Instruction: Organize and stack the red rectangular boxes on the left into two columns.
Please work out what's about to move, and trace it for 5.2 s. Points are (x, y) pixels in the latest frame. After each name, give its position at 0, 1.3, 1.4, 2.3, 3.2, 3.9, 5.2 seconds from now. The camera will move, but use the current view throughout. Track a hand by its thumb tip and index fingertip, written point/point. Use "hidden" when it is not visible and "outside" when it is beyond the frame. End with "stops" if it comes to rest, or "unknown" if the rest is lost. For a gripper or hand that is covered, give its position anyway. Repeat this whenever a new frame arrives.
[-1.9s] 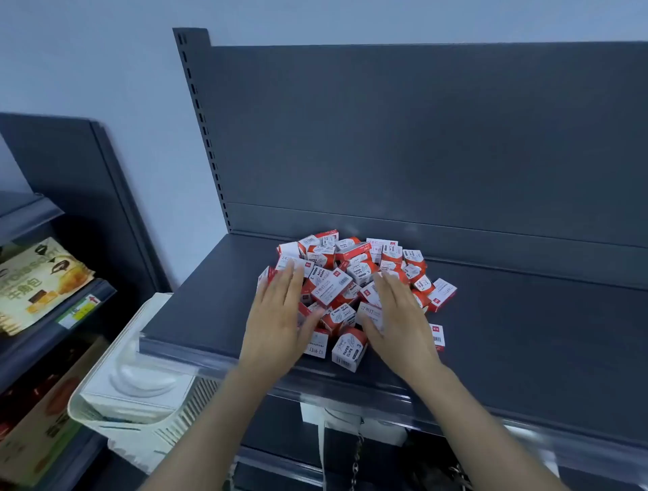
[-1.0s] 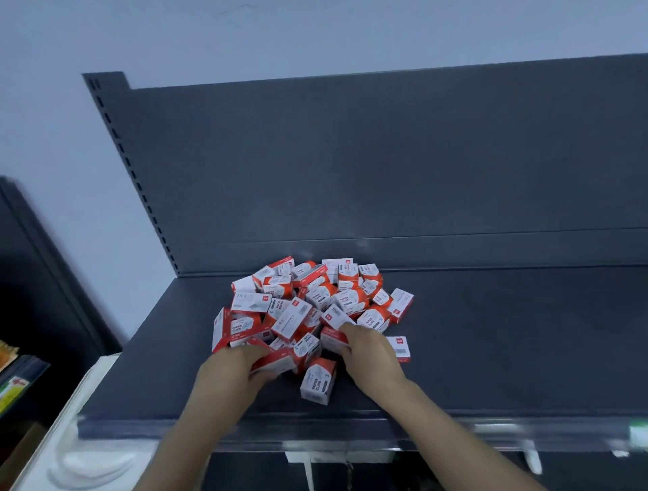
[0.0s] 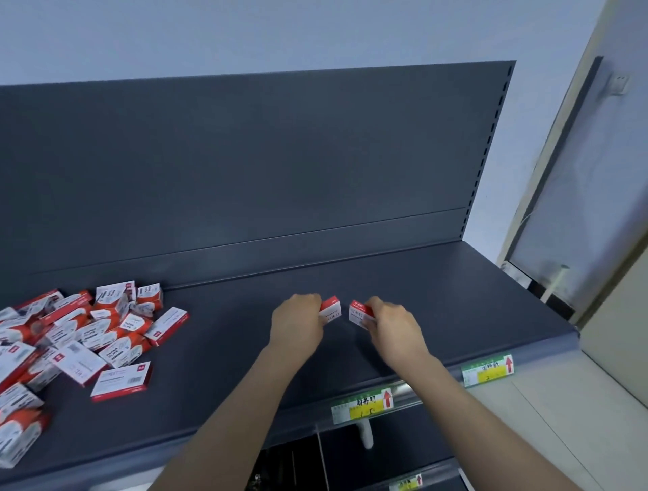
flat red and white staple box: (330, 310) (323, 333) stops
flat red and white staple box: (360, 315) hidden hidden hidden (366, 333) stops
chunky orange and white paper clip box: outside outside outside outside (141, 285) (448, 285) (442, 304)
chunky orange and white paper clip box: (18, 435) (18, 435) (19, 434) (23, 424) (201, 304) (475, 297) hidden
left hand: (320, 314)/(316, 307) (88, 327)/(65, 300) (29, 338)/(6, 311) outside (141, 289)/(132, 266) (452, 287)/(437, 281) (311, 267)/(284, 236)
right hand: (371, 317)/(371, 310) (129, 335)/(140, 295) (71, 343)/(87, 305) outside/(16, 394) (196, 304)/(210, 283) (474, 299)/(479, 283) (338, 275)/(350, 239)

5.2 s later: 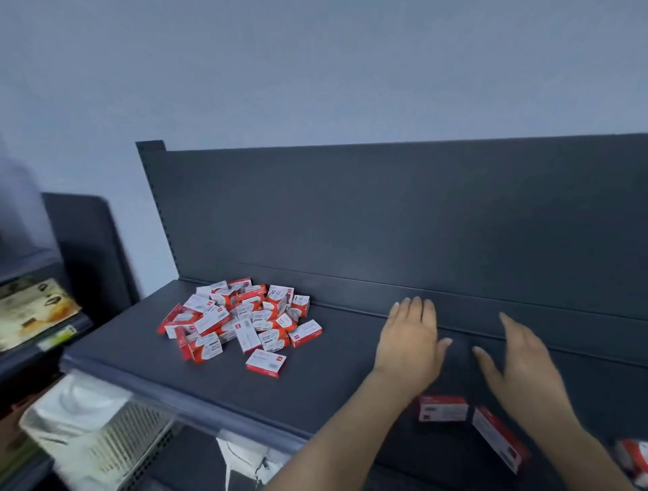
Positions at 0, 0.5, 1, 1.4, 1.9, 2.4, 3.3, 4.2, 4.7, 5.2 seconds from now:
flat red and white staple box: (212, 320) (212, 320) (219, 313) (223, 315) (246, 297) (411, 327) (443, 385) stops
flat red and white staple box: (246, 334) (243, 329) (240, 325) (239, 330) (259, 311) (442, 347) hidden hidden hidden (510, 412)
chunky orange and white paper clip box: hidden hidden hidden hidden hidden hidden hidden (191, 334) (197, 330) (215, 330)
chunky orange and white paper clip box: (207, 348) (207, 348) (207, 348) (207, 348) (207, 348) (207, 348) (207, 348) (207, 348) (205, 351) (221, 350)
left hand: (446, 332)/(426, 292) (263, 299)/(255, 275) (222, 314)/(213, 313) (225, 318)/(220, 299) (252, 309)/(239, 293) (411, 336)/(408, 327) (434, 326)/(418, 303) (172, 322)/(192, 304) (201, 324)/(198, 325) (216, 337)/(217, 329)
right hand: (476, 353)/(502, 318) (283, 311)/(303, 282) (231, 324)/(251, 307) (235, 335)/(251, 315) (247, 319)/(270, 312) (433, 341)/(449, 339) (455, 354)/(475, 329) (215, 335)/(218, 303) (205, 351)/(210, 334) (219, 354)/(229, 335)

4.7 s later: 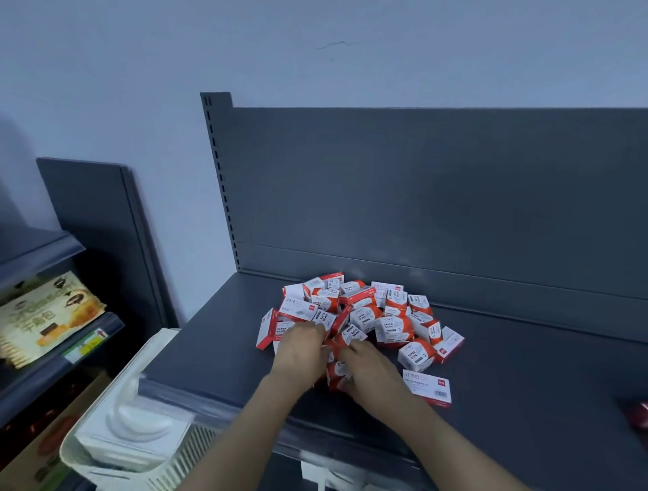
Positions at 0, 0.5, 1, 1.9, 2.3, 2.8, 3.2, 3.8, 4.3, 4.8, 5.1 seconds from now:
chunky orange and white paper clip box: (329, 349) (343, 346) (486, 314) outside outside hidden hidden hidden hidden hidden hidden
chunky orange and white paper clip box: (339, 375) (367, 375) (532, 348) outside outside hidden hidden hidden hidden hidden hidden
flat red and white staple box: (309, 367) (309, 367) (309, 367) (309, 367) (309, 367) (309, 367) (309, 367) (309, 367) (308, 368) (313, 369) (337, 346)
chunky orange and white paper clip box: (351, 336) (351, 336) (351, 336) (351, 336) (351, 336) (351, 336) (351, 336) (351, 336) (340, 344) (341, 361) (364, 357)
left hand: (328, 340)/(319, 340) (342, 354)/(335, 342) (493, 322)/(470, 300) outside outside outside (562, 309)/(521, 273) (294, 321)/(297, 305) (288, 353)/(314, 336) (317, 370)/(320, 363) (344, 344)/(345, 340)
right hand: (342, 376)/(336, 351) (368, 381)/(368, 354) (531, 351)/(536, 333) outside outside outside (580, 318)/(582, 284) (362, 339)/(361, 316) (333, 353)/(341, 321) (334, 376)/(343, 333) (361, 366)/(367, 337)

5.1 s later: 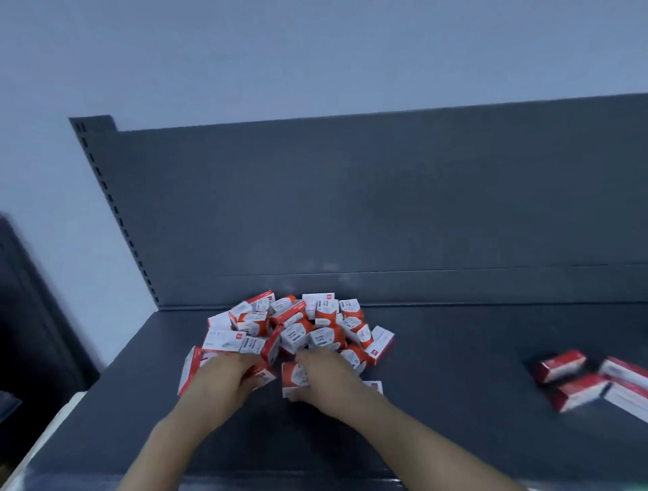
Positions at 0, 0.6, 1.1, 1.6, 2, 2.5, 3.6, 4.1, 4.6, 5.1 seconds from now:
flat red and white staple box: (260, 376) (506, 315) (579, 318) (568, 341) (555, 342) stops
chunky orange and white paper clip box: (295, 379) (538, 322) outside outside hidden hidden hidden hidden outside outside
flat red and white staple box: (189, 371) (189, 371) (189, 371) (189, 371) (189, 371) (189, 371) (185, 357) (188, 317) (433, 306) (607, 392)
flat red and white staple box: (224, 384) (224, 384) (224, 384) (224, 384) (224, 384) (224, 384) (206, 384) (224, 363) (475, 348) (636, 403)
left hand: (269, 371)/(271, 366) (510, 317)/(498, 315) (561, 317)/(557, 315) (549, 336)/(550, 338) (607, 284)/(566, 260) (462, 284)/(427, 255) (197, 358)/(177, 373) (193, 315)/(184, 339) (434, 301)/(431, 290) (599, 395)/(597, 386)
right hand: (289, 391)/(294, 357) (529, 331)/(540, 312) outside outside (647, 299)/outside (496, 295)/(500, 261) (217, 380)/(214, 360) (237, 363)/(234, 346) (487, 345)/(481, 333) (647, 400)/(630, 383)

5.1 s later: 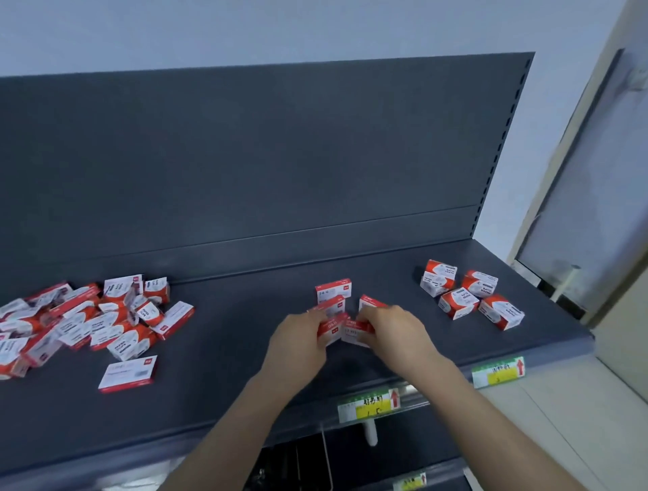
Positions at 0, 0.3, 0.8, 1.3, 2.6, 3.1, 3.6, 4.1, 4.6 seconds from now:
flat red and white staple box: (330, 328) (343, 348) (335, 353) stops
flat red and white staple box: (356, 332) (365, 343) (374, 348) stops
chunky orange and white paper clip box: hidden hidden hidden hidden (87, 309) (218, 249) (425, 273) (487, 326) (478, 329)
chunky orange and white paper clip box: (108, 330) (108, 330) (108, 330) hidden (102, 322) (246, 258) (461, 267) (490, 286) hidden
left hand: (324, 331)/(330, 324) (334, 347)/(342, 338) (291, 308)/(284, 304) (106, 302)/(79, 268) (87, 313)/(91, 300) (219, 251)/(214, 231) (436, 276)/(428, 257) (498, 330)/(492, 311) (438, 265)/(418, 242)
right hand: (362, 328)/(359, 317) (375, 338)/(370, 331) (301, 299)/(310, 262) (147, 295)/(164, 251) (97, 337)/(113, 300) (223, 269)/(257, 250) (440, 274)/(463, 258) (469, 294)/(490, 278) (441, 264)/(456, 246)

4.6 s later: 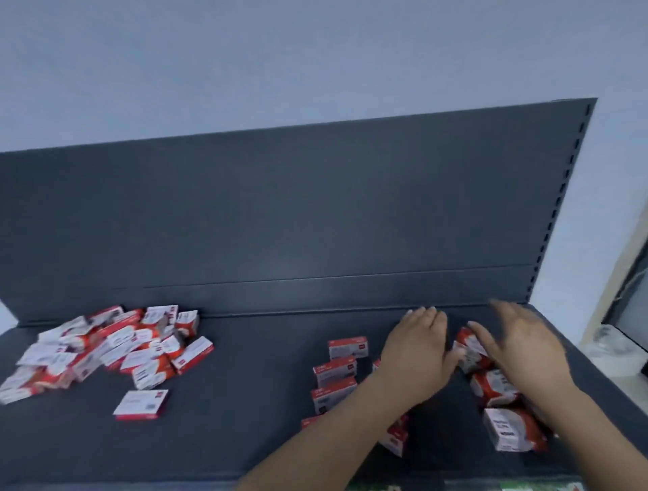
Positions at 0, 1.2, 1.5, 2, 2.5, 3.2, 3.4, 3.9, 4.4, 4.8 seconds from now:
chunky orange and white paper clip box: (153, 373) (153, 373) (156, 368) (186, 322) (370, 305) (514, 379) (512, 378) hidden hidden hidden
chunky orange and white paper clip box: (171, 344) (165, 334) (175, 335) (215, 310) (408, 313) (530, 358) (529, 358) hidden hidden hidden
left hand: (462, 342)/(442, 310) (118, 345)/(122, 323) (155, 372)/(156, 353) (190, 326)/(185, 316) (381, 310)/(371, 293) (521, 383)/(509, 364) (522, 389)/(511, 364) (422, 300)/(393, 262) (235, 309)/(214, 279) (136, 332)/(133, 305)
right hand: (472, 337)/(494, 318) (153, 337)/(172, 333) (164, 338)/(178, 335) (205, 314)/(221, 303) (402, 313)/(413, 300) (543, 369)/(529, 345) (531, 363)/(526, 346) (436, 307)/(449, 284) (249, 316)/(261, 281) (186, 356)/(185, 331)

